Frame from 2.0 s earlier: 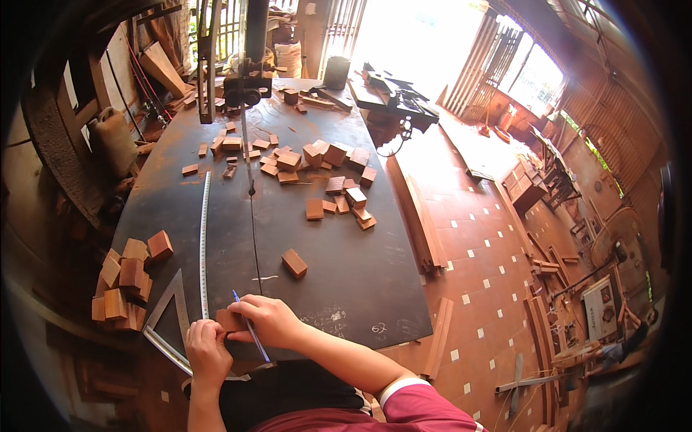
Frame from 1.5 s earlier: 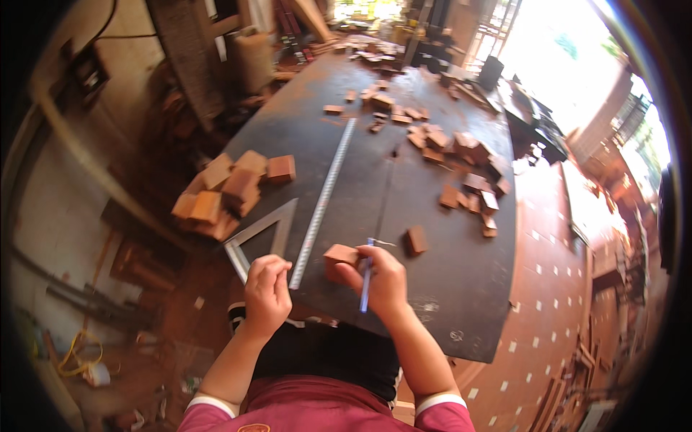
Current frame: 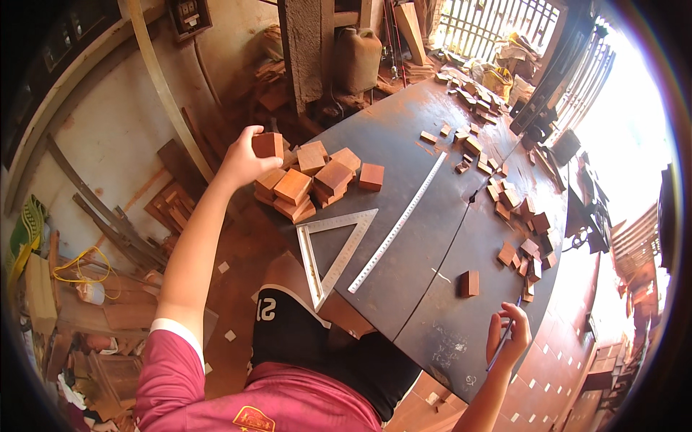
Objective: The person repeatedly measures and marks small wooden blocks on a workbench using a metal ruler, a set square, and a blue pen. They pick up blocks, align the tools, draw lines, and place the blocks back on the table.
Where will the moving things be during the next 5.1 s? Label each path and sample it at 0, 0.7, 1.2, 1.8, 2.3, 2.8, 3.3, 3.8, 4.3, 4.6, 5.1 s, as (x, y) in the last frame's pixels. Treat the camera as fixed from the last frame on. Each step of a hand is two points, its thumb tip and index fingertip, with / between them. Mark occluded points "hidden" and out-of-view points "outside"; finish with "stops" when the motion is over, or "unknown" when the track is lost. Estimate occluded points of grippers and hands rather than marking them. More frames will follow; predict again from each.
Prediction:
blue pen: (505, 334) (542, 314) (558, 253) (544, 233) (463, 311) (421, 302) (415, 304) (405, 310) (399, 314) (400, 314) (423, 319)
small wooden block: (267, 145) (279, 152) stops
small wooden block: hidden hidden hidden hidden (426, 302) (405, 291) (402, 292) (389, 298) (382, 303) stops
long metal ruler: (401, 221) (401, 221) (401, 221) (401, 221) (401, 221) (401, 221) (403, 220) (409, 230) stops
left hand: (279, 161)/(260, 127) (271, 159)/(278, 140) (209, 224)/(203, 209) (217, 315)/(210, 304) (286, 269)/(298, 283) (319, 288)/(311, 277) (349, 287)/(342, 284) (363, 297)/(356, 299) (360, 301)/(358, 303) stops
right hand: (497, 314)/(506, 305) (540, 294)/(546, 291) (553, 244)/(563, 251) (543, 231)/(552, 222) (440, 305)/(447, 288) (405, 308)/(419, 280) (403, 309)/(416, 282) (392, 315)/(405, 287) (386, 321)/(397, 291) (386, 322)/(398, 291) (405, 301)/(407, 291)

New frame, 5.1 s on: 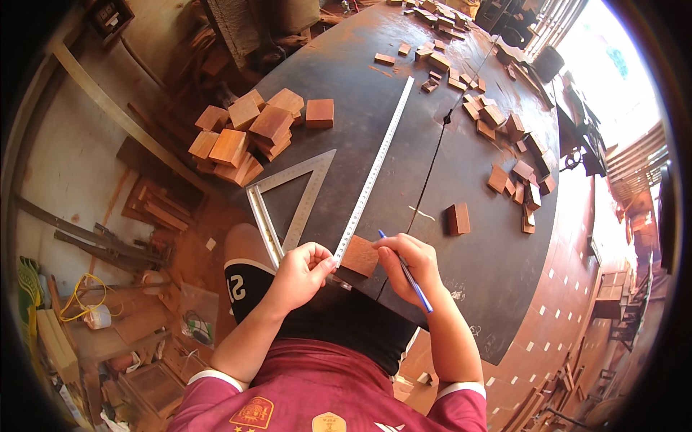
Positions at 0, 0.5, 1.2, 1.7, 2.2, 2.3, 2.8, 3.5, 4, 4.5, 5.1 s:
blue pen: (405, 271) (395, 271) (392, 260) (391, 258) (391, 259) (390, 258) (389, 259) (389, 260) (390, 258) (401, 253) (420, 251)
long metal ruler: (376, 168) (380, 159) (381, 162) (381, 161) (380, 161) (380, 161) (381, 161) (380, 160) (382, 160) (362, 158) (362, 158)
right hand: (380, 253)/(379, 241) (366, 258)/(369, 255) (362, 257)/(365, 254) (361, 256)/(364, 252) (362, 256)/(364, 253) (362, 256)/(365, 253) (360, 257)/(362, 253) (360, 257)/(361, 253) (361, 256)/(363, 252) (368, 253)/(371, 251) (386, 233)/(390, 224)

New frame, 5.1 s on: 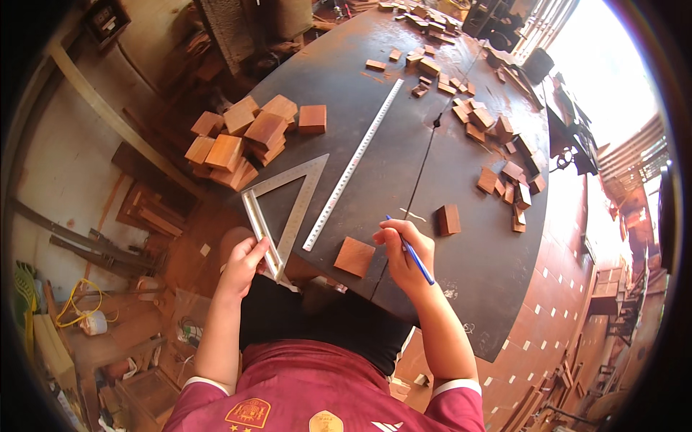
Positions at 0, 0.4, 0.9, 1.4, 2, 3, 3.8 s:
blue pen: (411, 251) (376, 257) (374, 261) (377, 262) (378, 259) (387, 263) (384, 260)
metal triangular set square: (283, 210) (283, 210) (293, 236) (317, 240) stops
left hand: (264, 238)/(270, 246) (264, 235)/(268, 241) (286, 278)/(287, 275) (305, 277)/(304, 276) (310, 279)/(310, 271) stops
right hand: (377, 234)/(382, 225) (345, 275)/(366, 230) (348, 273)/(361, 234) (354, 264)/(362, 235) (355, 269)/(363, 232) (362, 247)/(373, 252) (360, 244)/(372, 250)

